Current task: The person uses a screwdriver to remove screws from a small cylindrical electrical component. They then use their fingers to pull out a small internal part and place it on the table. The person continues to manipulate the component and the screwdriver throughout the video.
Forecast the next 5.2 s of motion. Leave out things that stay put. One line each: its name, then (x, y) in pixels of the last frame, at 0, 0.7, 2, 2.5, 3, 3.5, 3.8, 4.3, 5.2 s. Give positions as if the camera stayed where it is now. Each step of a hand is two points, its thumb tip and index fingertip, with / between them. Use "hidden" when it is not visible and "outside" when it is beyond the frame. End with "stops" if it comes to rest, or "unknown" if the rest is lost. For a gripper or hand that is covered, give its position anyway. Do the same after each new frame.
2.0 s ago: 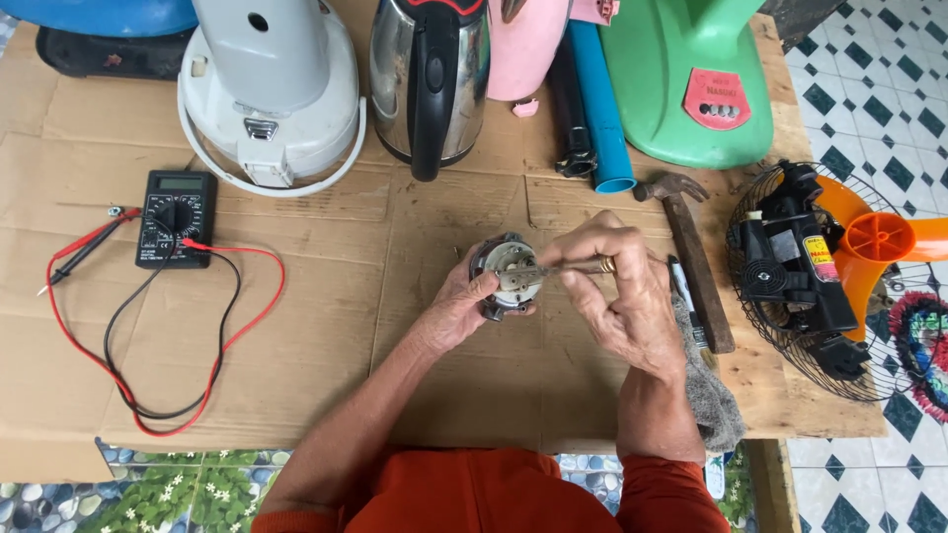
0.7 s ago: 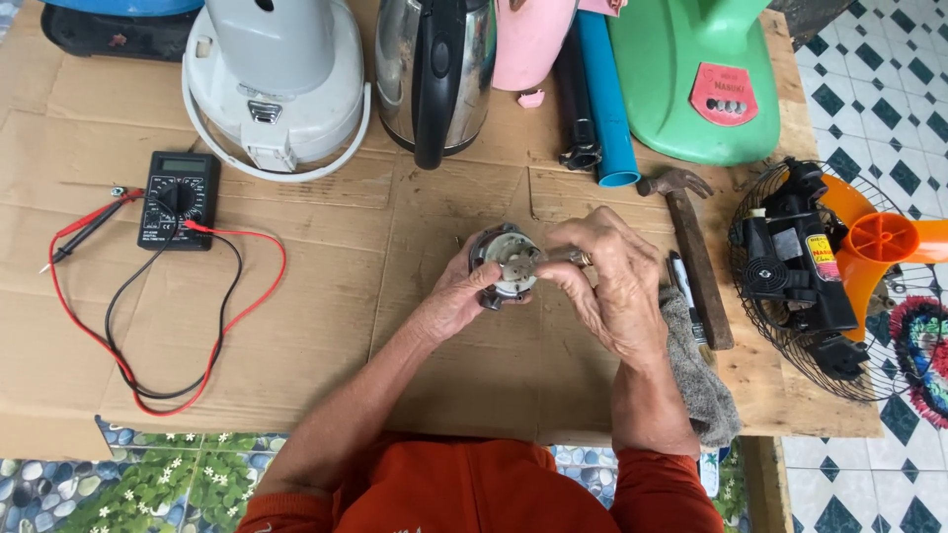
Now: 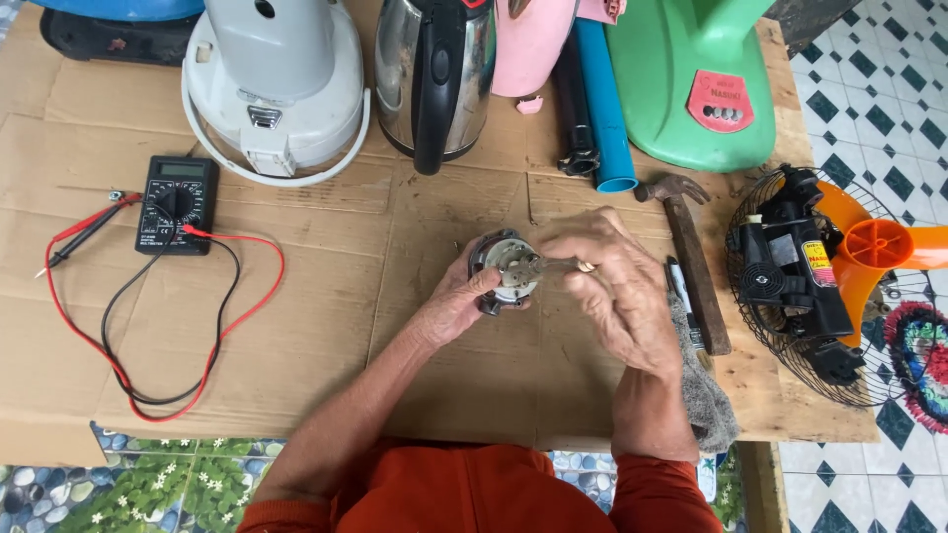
small cylindrical electric motor: (507, 271) (508, 269) (529, 291) (513, 273) (507, 273) (498, 265) (500, 263) (506, 272) (490, 257)
left hand: (502, 268)/(503, 233) (501, 268)/(505, 232) (519, 278)/(529, 252) (505, 272)/(514, 243) (497, 262)/(510, 242) (481, 252)/(495, 232) (483, 255)/(494, 231) (491, 263)/(509, 240) (485, 249)/(488, 221)
right hand: (559, 270)/(536, 244) (561, 277)/(555, 252) (543, 265)/(550, 229) (565, 257)/(571, 229) (549, 253)/(575, 231) (563, 259)/(561, 240) (568, 242)/(578, 224) (569, 263)/(581, 243) (563, 261)/(571, 250)

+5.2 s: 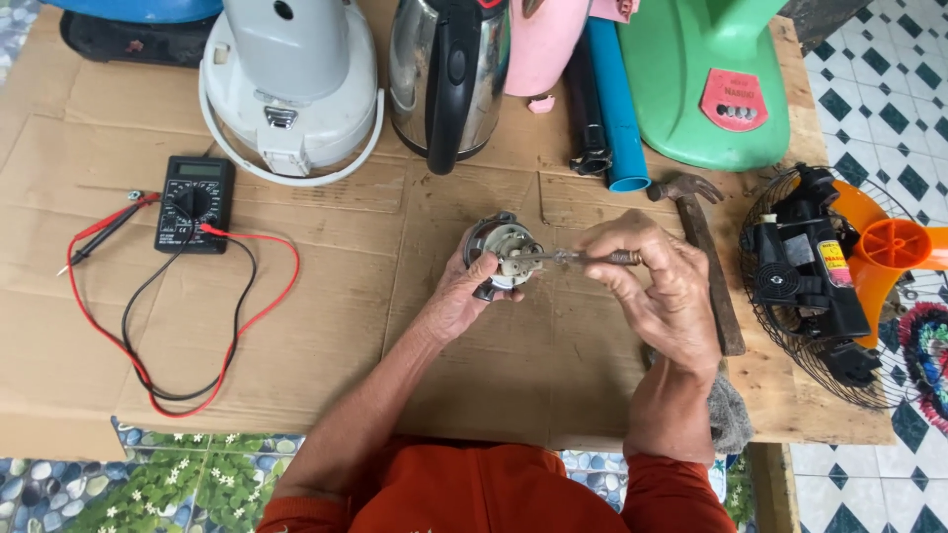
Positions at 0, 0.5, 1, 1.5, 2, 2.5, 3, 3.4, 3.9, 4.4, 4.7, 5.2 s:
metal screwdriver: (578, 258) (562, 265) (541, 279) (564, 270) (563, 278) (554, 283) (584, 277) (558, 285) (579, 270) (557, 276) (557, 282) (587, 274)
left hand: (498, 247)/(501, 219) (488, 245)/(486, 216) (486, 248)/(488, 216) (495, 248)/(483, 203) (504, 255)/(481, 204) (499, 249)/(483, 206) (510, 260)/(477, 197) (509, 260)/(494, 213) (506, 257)/(470, 200) (507, 258)/(500, 220) (504, 255)/(501, 223) (515, 260)/(478, 205)
right hand: (579, 259)/(587, 247) (566, 280)/(569, 274) (570, 294)/(586, 307) (571, 269)/(614, 294) (586, 278)/(596, 290) (559, 293)/(594, 307) (580, 284)/(597, 294) (578, 307)/(584, 295) (589, 270)/(602, 305) (596, 290)/(602, 295) (606, 291)/(606, 297) (607, 266)/(602, 299)

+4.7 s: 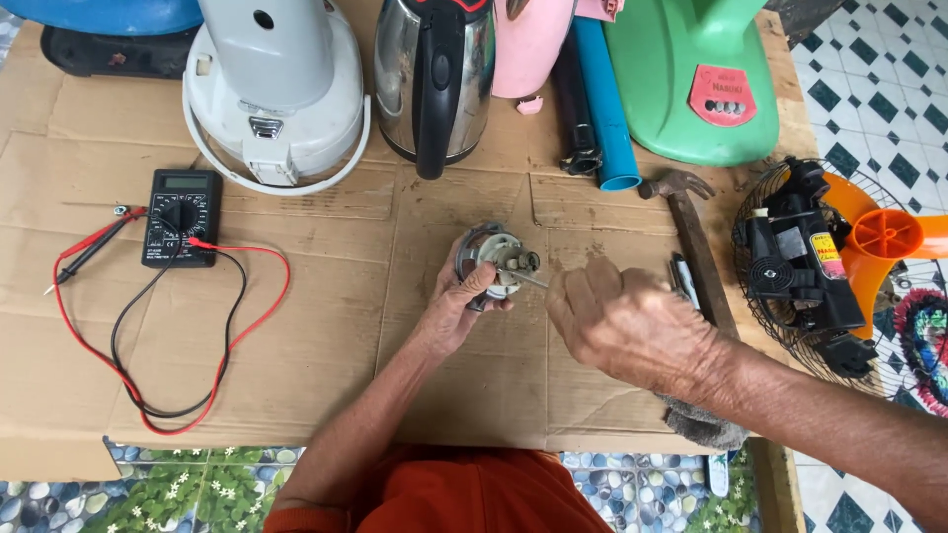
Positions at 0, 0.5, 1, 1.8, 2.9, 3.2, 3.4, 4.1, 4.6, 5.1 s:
small cylindrical electric motor: (495, 264) (490, 250) (501, 269) (490, 256) (502, 264) (510, 268) (510, 271) stops
metal screwdriver: (544, 286) (574, 277) (542, 280) (563, 273) (611, 261) (615, 268) (605, 272) (603, 274) (584, 279) (564, 279)
left hand: (492, 260)/(488, 228) (502, 265)/(465, 211) (499, 263)/(495, 228) (499, 270)/(461, 218) (479, 247)/(500, 227) (486, 251)/(513, 233) (489, 255)/(519, 237) (491, 257)/(523, 240) (505, 269)/(503, 228) (503, 267)/(505, 233)
right hand: (592, 293)/(593, 299) (593, 268)/(590, 301) (581, 286)/(599, 295) (582, 254)/(593, 293) (627, 274)/(628, 257) (629, 283)/(630, 265) (622, 287)/(622, 269) (618, 290)/(620, 272) (609, 286)/(600, 257) (607, 295)/(583, 264)

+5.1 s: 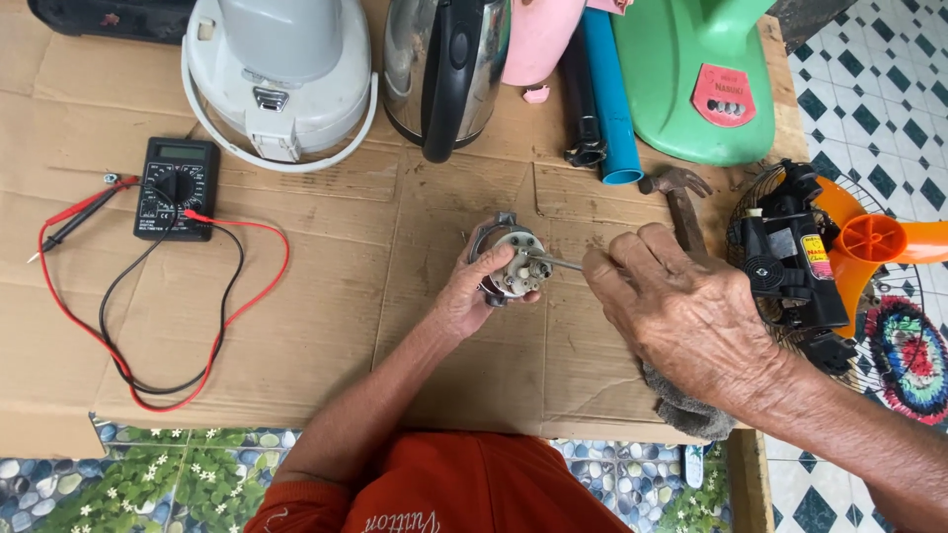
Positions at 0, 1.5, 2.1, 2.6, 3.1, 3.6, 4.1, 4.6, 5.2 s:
metal screwdriver: (578, 266) (551, 248) (548, 246) (541, 247) (537, 243) (542, 240) (549, 245) (540, 244) (562, 235)
right hand: (620, 284)/(599, 252) (595, 228)/(589, 230) (587, 228)/(587, 233) (591, 224)/(578, 232) (579, 227)/(574, 220) (570, 223)/(591, 227) (580, 236)/(590, 240) (579, 241)/(566, 228) (580, 243)/(600, 219)

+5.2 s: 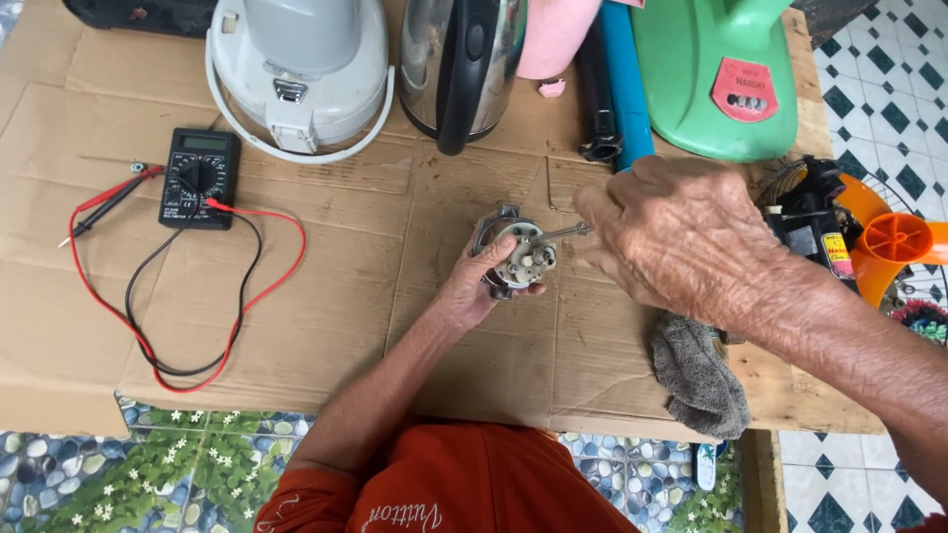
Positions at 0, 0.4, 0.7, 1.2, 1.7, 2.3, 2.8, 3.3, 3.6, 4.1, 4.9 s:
small cylindrical electric motor: (514, 253) (518, 255) (517, 255) (511, 251) (512, 251) (508, 246) (506, 245) (507, 248) (509, 251) (501, 239) (503, 244)
metal screwdriver: (578, 230) (558, 234) (587, 232) (591, 234) (557, 232) (592, 235) (584, 230) (553, 242) (561, 246) (595, 235) (567, 237)
left hand: (510, 243)/(517, 218) (514, 243)/(519, 217) (513, 245)/(511, 211) (506, 240)/(503, 206) (508, 242)/(508, 210) (510, 250)/(490, 201) (502, 239)/(492, 202) (505, 237)/(503, 212) (513, 246)/(499, 208) (520, 241)/(479, 198) (508, 240)/(489, 203)
right hand: (596, 239)/(617, 215) (595, 226)/(582, 215) (602, 228)/(639, 228) (615, 247)/(632, 224) (593, 230)/(597, 227) (613, 225)/(629, 250) (607, 228)/(635, 238) (596, 240)/(612, 250) (605, 243)/(606, 250) (621, 225)/(614, 246) (606, 227)/(609, 234)

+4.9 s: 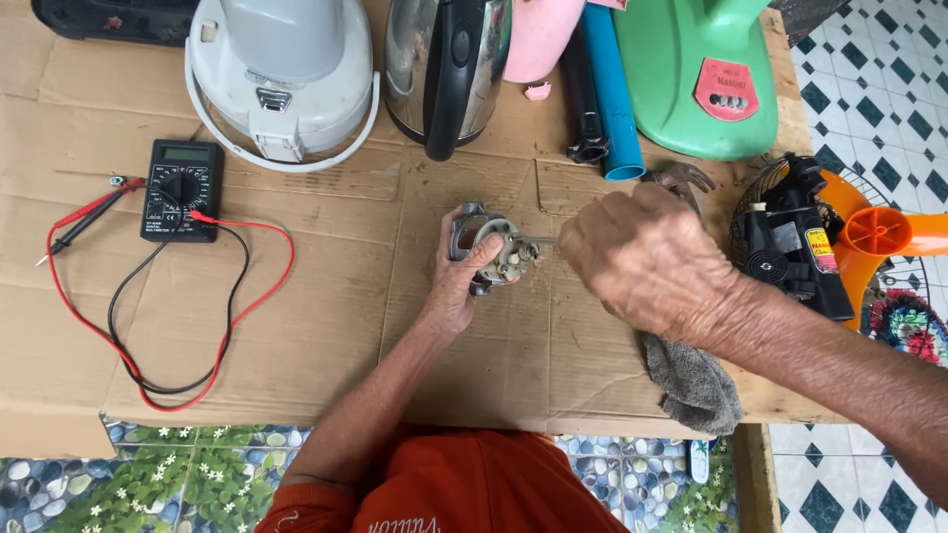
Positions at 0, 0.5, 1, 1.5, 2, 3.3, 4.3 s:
small cylindrical electric motor: (490, 247) (491, 243) (495, 254) (496, 253) (492, 244) (504, 264) (502, 241)
metal screwdriver: (554, 240) (590, 243) (551, 247) (573, 253) (600, 248) (590, 247) outside
left hand: (495, 244)/(475, 206) (512, 247)/(467, 201) (504, 236)/(485, 214) (511, 248)/(480, 215) (529, 256)/(469, 200) (508, 242)/(501, 223) (480, 218)/(518, 212)
right hand: (592, 229)/(595, 236) (603, 229)/(610, 263) (576, 257)/(595, 261) (601, 253)/(621, 274) (613, 231)/(615, 267) (626, 254)/(624, 239) outside

